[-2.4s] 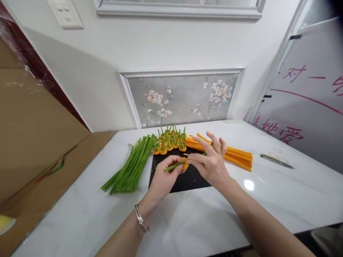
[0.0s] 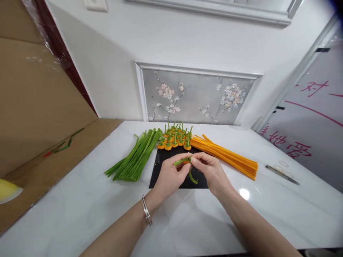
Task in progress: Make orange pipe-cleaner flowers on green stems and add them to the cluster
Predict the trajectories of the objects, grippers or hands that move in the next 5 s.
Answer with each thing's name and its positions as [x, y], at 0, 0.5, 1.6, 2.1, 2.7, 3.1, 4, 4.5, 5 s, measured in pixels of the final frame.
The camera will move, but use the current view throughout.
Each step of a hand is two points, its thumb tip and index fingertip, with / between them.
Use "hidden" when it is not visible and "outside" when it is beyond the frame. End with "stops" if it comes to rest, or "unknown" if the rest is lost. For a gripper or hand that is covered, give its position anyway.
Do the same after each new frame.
orange pipe-cleaner flower with green stem: [188, 161] [187, 165] [189, 171] [186, 159] [189, 165] [189, 168] [186, 157] [185, 158] [187, 161]
left hand: [191, 164]/[194, 156] [188, 173]/[197, 160] [191, 171]/[196, 175] [186, 160]/[189, 152] [189, 165]/[193, 154] [191, 169]/[196, 159] [188, 157]/[189, 151] [181, 148]/[184, 154] [186, 162]/[187, 163]
right hand: [191, 158]/[191, 161] [192, 162]/[194, 167] [193, 167]/[193, 173] [197, 156]/[197, 162] [196, 162]/[190, 168] [196, 162]/[192, 165] [191, 160]/[193, 163] [193, 161]/[188, 159] [193, 161]/[189, 165]

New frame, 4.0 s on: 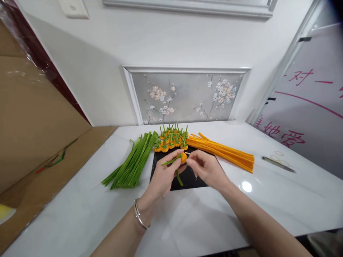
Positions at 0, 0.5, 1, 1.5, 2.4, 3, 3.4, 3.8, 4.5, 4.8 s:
orange pipe-cleaner flower with green stem: [182, 158] [181, 160] [184, 163] [186, 165] [185, 170] [184, 165] [185, 168] [186, 172] stops
left hand: [184, 158]/[185, 152] [176, 151]/[180, 156] [182, 163]/[184, 164] [185, 164]/[186, 166] [188, 165]/[187, 168] [184, 165]/[193, 168] [182, 165]/[188, 168] [185, 170]/[187, 172] [185, 169]/[188, 167] [186, 166]/[186, 167]
right hand: [187, 161]/[190, 164] [189, 162]/[185, 160] [190, 162]/[186, 166] [186, 159]/[188, 164] [187, 162]/[189, 168] [186, 160]/[190, 172] [190, 166]/[191, 174] [192, 163]/[188, 166] [190, 164]/[189, 172] [192, 164]/[186, 165]

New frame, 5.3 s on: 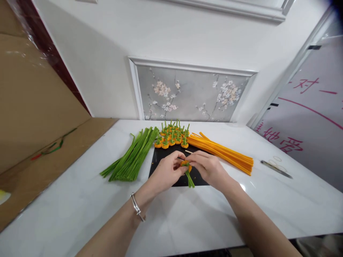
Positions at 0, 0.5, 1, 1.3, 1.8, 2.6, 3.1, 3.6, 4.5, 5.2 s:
orange pipe-cleaner flower with green stem: [187, 168] [186, 166] [186, 163] [185, 163] [185, 161] [186, 162] [186, 165] [185, 167] [188, 163] [186, 163]
left hand: [188, 168]/[187, 161] [188, 165]/[189, 161] [187, 162]/[190, 157] [184, 158]/[187, 158] [186, 158]/[184, 159] [189, 158]/[185, 161] [188, 160]/[188, 164] [187, 159]/[186, 164] stops
right hand: [193, 161]/[186, 163] [190, 162]/[190, 167] [194, 157]/[192, 161] [187, 167]/[187, 165] [190, 161]/[188, 159] [187, 159]/[189, 156] [190, 163]/[190, 165] [191, 163]/[187, 167] [189, 163]/[188, 168] [196, 161]/[191, 166]

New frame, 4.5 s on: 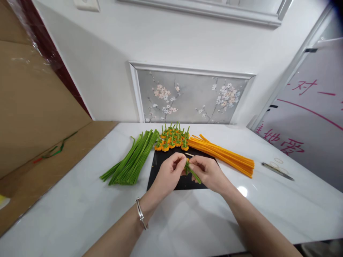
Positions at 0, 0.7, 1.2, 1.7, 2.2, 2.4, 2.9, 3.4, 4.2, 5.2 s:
left hand: [188, 160]/[188, 165] [187, 160]/[185, 165] [187, 160]/[185, 164] [186, 155]/[181, 161] [187, 160]/[190, 158] [189, 162]/[194, 158] [188, 166]/[193, 165] [191, 165]/[190, 164] [188, 167]/[193, 171] [191, 165]/[189, 163]
right hand: [190, 166]/[189, 171] [197, 164]/[192, 169] [192, 163]/[191, 168] [188, 163]/[191, 167] [192, 165]/[193, 165] [192, 166]/[192, 163] [191, 169]/[191, 161] [192, 163]/[193, 156] [194, 166]/[193, 163] [196, 161]/[192, 164]

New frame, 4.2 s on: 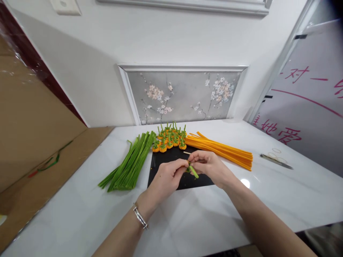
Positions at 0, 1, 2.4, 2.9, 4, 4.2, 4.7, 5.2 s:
orange pipe-cleaner flower with green stem: [190, 168] [186, 164] [186, 167] [186, 169] [187, 167] [187, 165] [185, 165] [184, 163]
left hand: [185, 168]/[191, 171] [188, 165]/[185, 163] [188, 167]/[189, 165] [188, 164]/[187, 165] [188, 165]/[187, 166] [187, 163]/[186, 166] [186, 161]/[185, 163] [183, 160]/[184, 161]
right hand: [191, 166]/[190, 163] [192, 161]/[188, 164] [192, 163]/[188, 167] [194, 165]/[188, 170] [196, 161]/[192, 166] [196, 158]/[193, 161] [193, 161]/[190, 166] [188, 172]/[178, 171]

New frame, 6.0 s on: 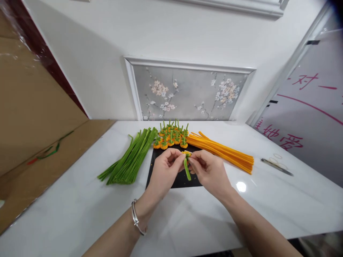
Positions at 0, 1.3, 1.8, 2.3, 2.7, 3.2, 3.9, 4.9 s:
orange pipe-cleaner flower with green stem: [186, 157] [184, 158] [184, 159] [185, 159] [185, 160] [187, 159] [189, 165] [187, 156]
left hand: [186, 154]/[183, 158] [190, 161]/[186, 156] [190, 162]/[189, 157] [189, 163]/[191, 156] [187, 166]/[190, 152] [188, 163]/[193, 155] [187, 168]/[194, 170] [187, 156]/[187, 146]
right hand: [190, 159]/[191, 162] [190, 158]/[192, 158] [190, 160]/[192, 164] [190, 160]/[194, 165] [192, 158]/[191, 156] [188, 166]/[192, 168] [194, 162]/[189, 166] [199, 151]/[197, 151]

